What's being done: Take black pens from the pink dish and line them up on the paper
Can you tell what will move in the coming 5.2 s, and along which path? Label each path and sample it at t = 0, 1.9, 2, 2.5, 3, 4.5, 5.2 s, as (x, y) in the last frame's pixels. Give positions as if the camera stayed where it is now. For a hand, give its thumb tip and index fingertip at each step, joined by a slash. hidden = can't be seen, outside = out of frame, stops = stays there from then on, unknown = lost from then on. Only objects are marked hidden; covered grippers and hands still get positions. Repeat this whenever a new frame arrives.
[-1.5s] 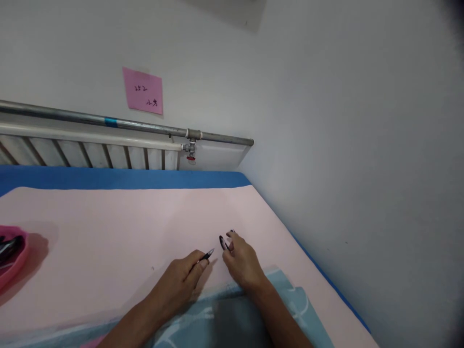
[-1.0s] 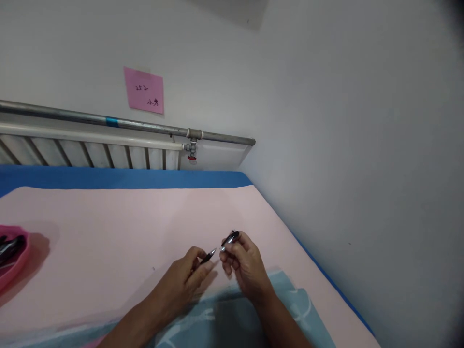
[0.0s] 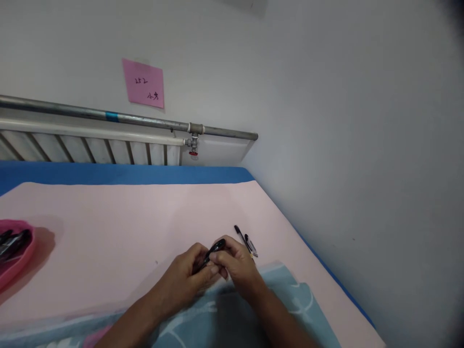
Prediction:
clear pen barrel with black grip: (241, 236) (241, 236) (241, 236) (241, 240) (207, 245) (212, 254) (215, 258)
black ink refill: hidden (243, 246) (243, 246) (243, 246) (243, 246) (236, 234) (236, 234)
left hand: (215, 263)/(211, 265) (140, 240)/(140, 232) (160, 241)/(159, 233) (207, 258)/(209, 259) (210, 246)/(213, 253) (214, 255)/(222, 252) (218, 259)/(226, 259)
right hand: (213, 254)/(216, 254) (264, 230)/(263, 228) (263, 232)/(261, 230) (250, 257)/(248, 255) (226, 270)/(219, 265) (253, 216)/(256, 213) (251, 217)/(254, 214)

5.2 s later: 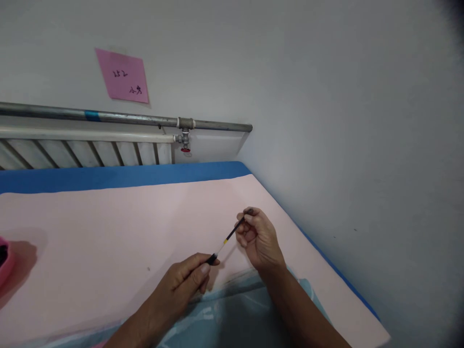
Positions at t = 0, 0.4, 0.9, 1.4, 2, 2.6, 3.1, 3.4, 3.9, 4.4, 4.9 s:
clear pen barrel with black grip: (210, 260) (210, 260) (209, 260) (208, 260) (205, 255) (209, 257) (211, 264) (211, 268) (210, 269) (210, 266) (212, 270)
left hand: (210, 264)/(221, 262) (209, 264)/(219, 262) (208, 262)/(218, 265) (210, 261)/(218, 267) (205, 258)/(211, 264) (208, 258)/(216, 263) (210, 265)/(218, 269) (210, 269)/(214, 284) (210, 271)/(212, 286) (208, 268)/(206, 288) (210, 274)/(211, 291)
right hand: (245, 215)/(248, 212) (246, 216)/(249, 212) (247, 216)/(251, 212) (242, 221)/(245, 217) (250, 240)/(247, 244) (235, 248)/(232, 249) (223, 257)/(217, 253) (220, 264)/(216, 261) (217, 262)/(217, 266) (216, 258)/(216, 264) (215, 259)/(219, 270)

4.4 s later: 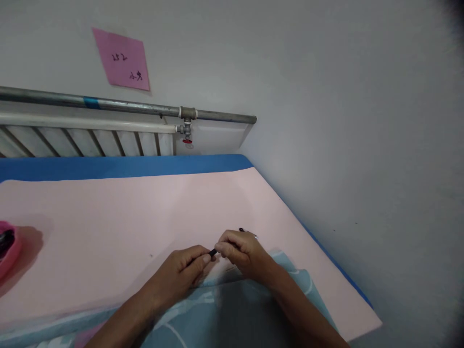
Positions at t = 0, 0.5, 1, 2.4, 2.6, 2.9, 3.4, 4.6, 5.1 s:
clear pen barrel with black grip: (212, 253) (214, 257) (212, 256) (208, 255) (207, 253) (202, 248) (200, 247) (204, 254) (201, 248)
clear and black pen cap: (246, 232) (246, 232) (246, 232) (246, 232) (246, 232) (245, 232) (243, 231) (204, 254) (198, 252)
left hand: (211, 255)/(208, 274) (212, 261)/(213, 277) (210, 258)/(210, 274) (206, 260)/(212, 266) (201, 262)/(207, 255) (203, 252)/(209, 249) (202, 249)/(206, 251) (208, 261)/(209, 258) (204, 256)/(201, 252)
right hand: (218, 246)/(218, 252) (217, 247)/(221, 258) (217, 250)/(216, 251) (214, 250)/(221, 265) (211, 247)/(218, 262) (232, 226)/(233, 234) (242, 234)/(240, 233) (207, 248)/(213, 260) unknown

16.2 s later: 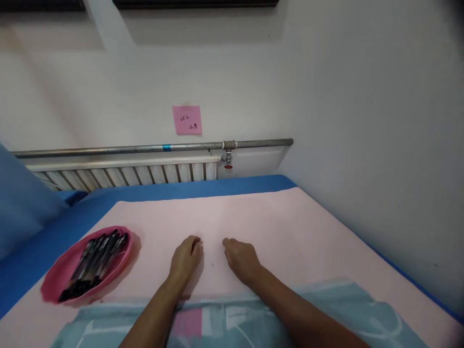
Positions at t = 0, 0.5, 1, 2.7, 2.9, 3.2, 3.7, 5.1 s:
bunch of black pens: (95, 263) (95, 263) (95, 263) (95, 263) (95, 263) (95, 263) (135, 229) (131, 233)
right hand: (230, 248)/(226, 248) (225, 240)/(220, 241) (221, 246)/(219, 248) (228, 231)/(227, 234) stops

